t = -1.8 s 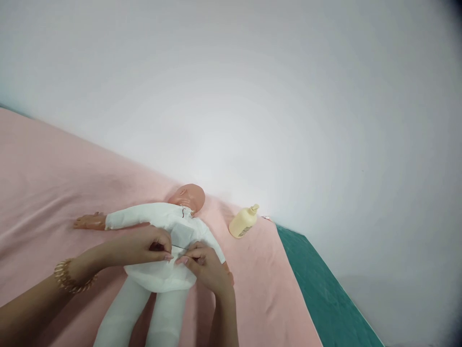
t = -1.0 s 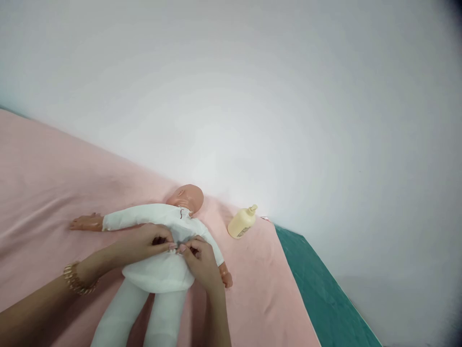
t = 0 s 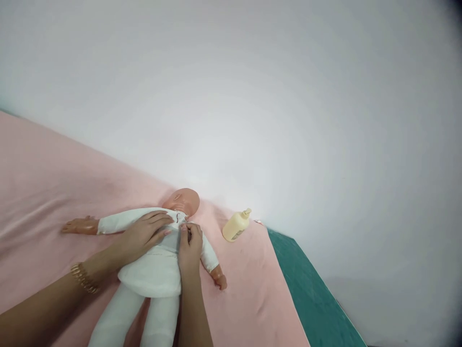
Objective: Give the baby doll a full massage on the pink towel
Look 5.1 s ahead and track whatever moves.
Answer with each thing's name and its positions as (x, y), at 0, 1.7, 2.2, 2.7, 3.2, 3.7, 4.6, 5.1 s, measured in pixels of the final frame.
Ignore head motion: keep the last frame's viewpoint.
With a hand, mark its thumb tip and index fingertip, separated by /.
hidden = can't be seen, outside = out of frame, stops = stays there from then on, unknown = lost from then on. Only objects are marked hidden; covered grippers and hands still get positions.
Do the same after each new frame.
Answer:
left hand: (171, 230)/(175, 224) (154, 282)/(154, 285) (160, 265)/(160, 274) (163, 261)/(164, 269) (168, 249)/(162, 258) (172, 233)/(164, 246) (173, 236)/(178, 225) (173, 237)/(177, 222)
right hand: (185, 227)/(179, 228) (169, 275)/(163, 289) (177, 261)/(166, 272) (179, 254)/(168, 266) (181, 248)/(171, 256) (188, 236)/(177, 243) (184, 231)/(179, 226) (181, 231)/(179, 222)

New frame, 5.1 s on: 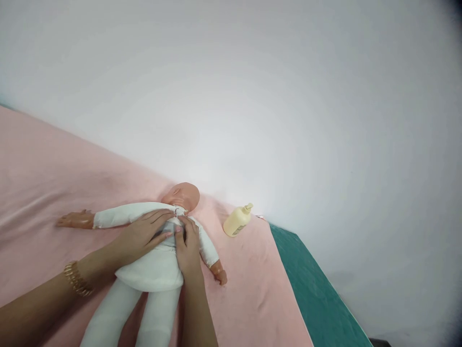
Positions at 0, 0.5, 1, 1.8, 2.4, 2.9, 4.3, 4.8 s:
left hand: (172, 232)/(176, 217) (171, 234)/(176, 219) (170, 229)/(176, 214) (149, 289)/(154, 293) (149, 275)/(151, 283) (162, 255)/(155, 266) (171, 228)/(173, 229) (171, 228)/(174, 226)
right hand: (179, 226)/(178, 217) (177, 226)/(177, 215) (183, 228)/(184, 216) (162, 276)/(153, 285) (167, 262)/(157, 269) (179, 246)/(167, 254) (185, 222)/(176, 229) (183, 223)/(175, 226)

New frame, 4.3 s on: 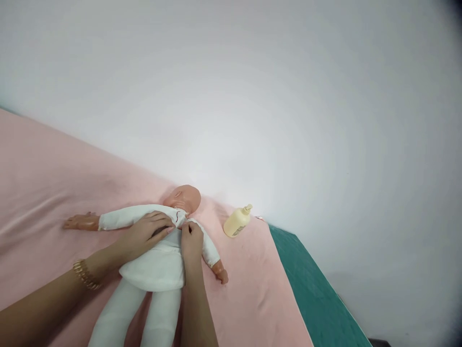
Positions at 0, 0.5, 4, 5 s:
left hand: (173, 229)/(175, 230) (173, 229)/(176, 227) (171, 228)/(162, 240) (170, 228)/(173, 224)
right hand: (186, 224)/(178, 230) (185, 225)/(177, 228) (183, 235)/(172, 238) (183, 225)/(175, 223)

